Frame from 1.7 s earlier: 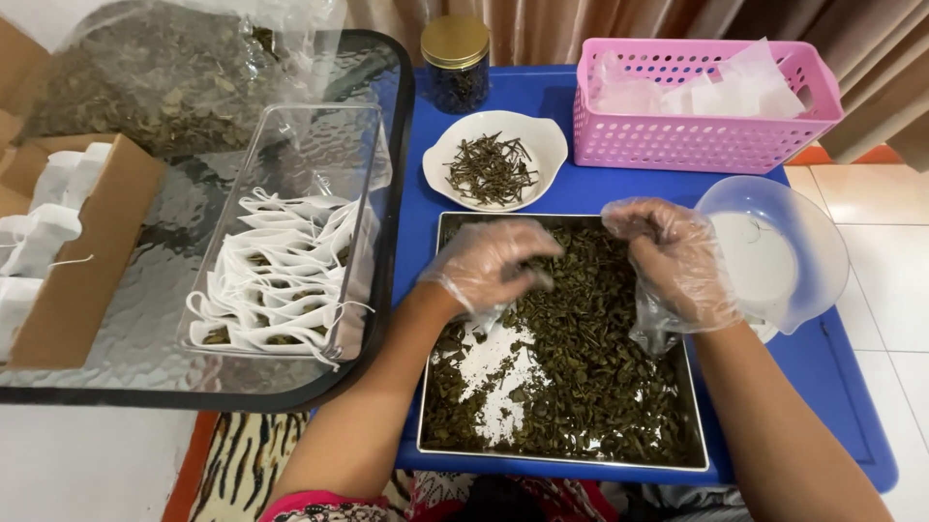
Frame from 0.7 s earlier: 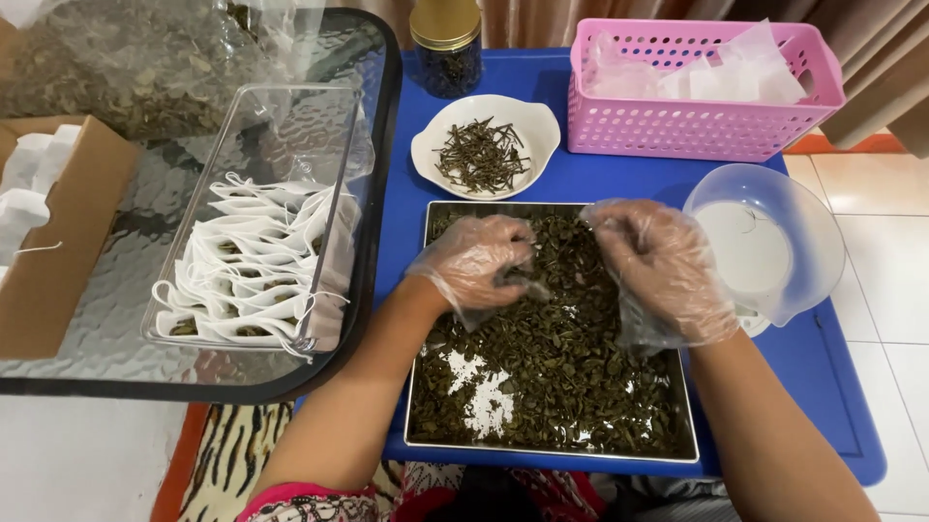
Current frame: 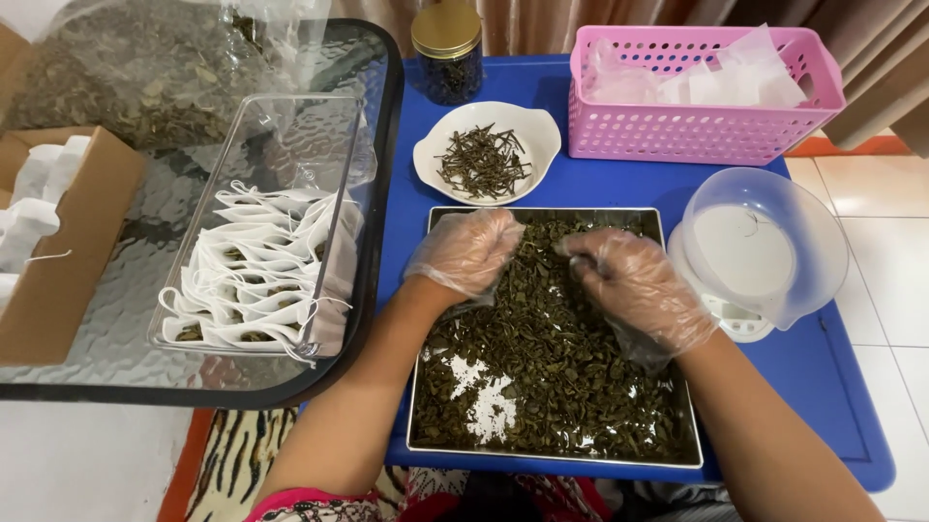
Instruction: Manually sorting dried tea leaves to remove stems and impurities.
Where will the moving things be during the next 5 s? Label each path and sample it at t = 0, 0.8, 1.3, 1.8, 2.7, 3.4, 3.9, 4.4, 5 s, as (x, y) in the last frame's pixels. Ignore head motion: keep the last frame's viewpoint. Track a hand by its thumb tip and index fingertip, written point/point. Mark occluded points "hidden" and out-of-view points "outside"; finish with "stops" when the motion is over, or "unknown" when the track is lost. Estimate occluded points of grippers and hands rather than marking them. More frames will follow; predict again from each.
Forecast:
small clump of dried tea leaves: hidden hidden hidden (522, 266) (535, 259) (544, 258) hidden hidden hidden
left hand: (513, 254)/(503, 253) (534, 241)/(519, 267) (522, 339)/(519, 296) (530, 275)/(530, 265) (534, 257)/(536, 233) (519, 267)/(539, 242) (550, 323)/(528, 279) (527, 320)/(533, 273) (518, 279)/(531, 260)
right hand: (574, 267)/(560, 246) (565, 271)/(551, 266) (585, 250)/(563, 237) (589, 249)/(560, 221) (569, 257)/(545, 250) (569, 274)/(561, 255) (622, 211)/(620, 202) (548, 121)/(530, 81) (562, 237)/(553, 236)

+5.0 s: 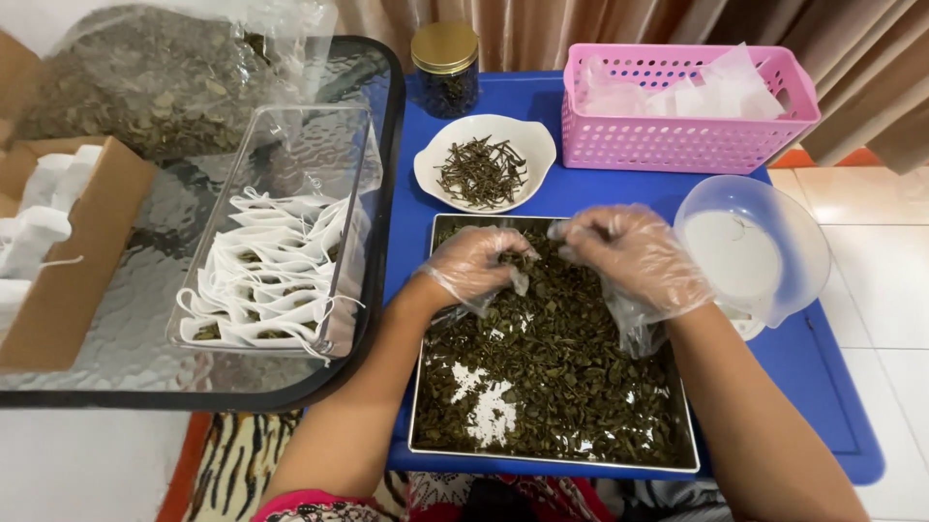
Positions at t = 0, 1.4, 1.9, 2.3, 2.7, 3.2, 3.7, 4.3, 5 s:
left hand: (517, 281)/(530, 263) (528, 283)/(527, 267) (530, 268)/(522, 280) (501, 223)/(505, 238) (510, 211)/(526, 223) (529, 228)/(527, 229) (534, 237)/(538, 239) (528, 239)/(516, 228) (537, 260)/(522, 242)
right hand: (560, 238)/(551, 238) (558, 247)/(536, 242) (568, 225)/(568, 227) (571, 228)/(562, 223) (569, 228)/(552, 218) (551, 244)/(534, 233) (544, 257)/(536, 246) (569, 230)/(552, 223) (544, 279)/(527, 269)

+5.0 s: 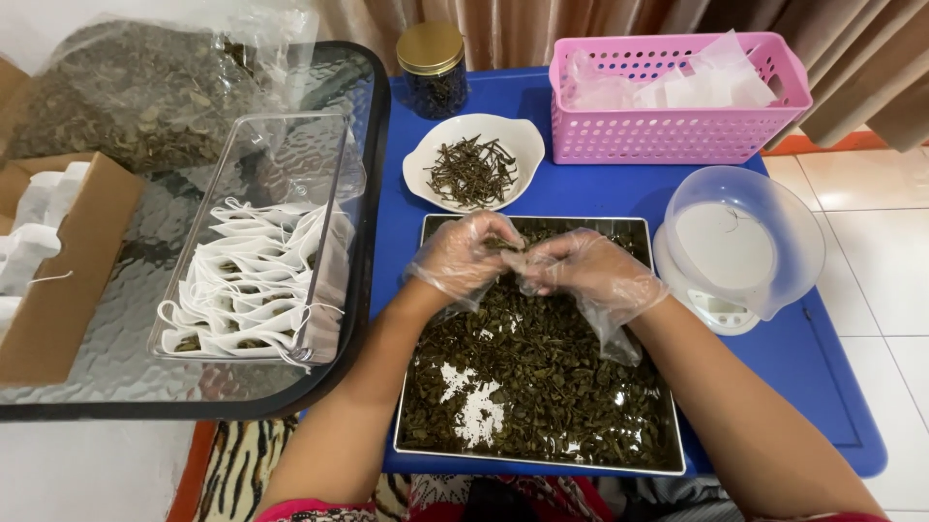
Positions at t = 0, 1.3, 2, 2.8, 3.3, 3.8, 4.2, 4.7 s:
left hand: (525, 262)/(509, 244) (511, 293)/(516, 272) (490, 234)/(502, 233) (486, 246)/(471, 254) (513, 256)/(515, 234) (512, 259)/(508, 227) (517, 266)/(506, 221) (509, 274)/(511, 245)
right hand: (531, 281)/(515, 271) (520, 213)/(499, 139) (548, 225)/(538, 231) (555, 250)/(535, 251) (530, 256)/(517, 249) (514, 259)/(502, 235) (546, 236)/(525, 213) (526, 235)/(525, 245)

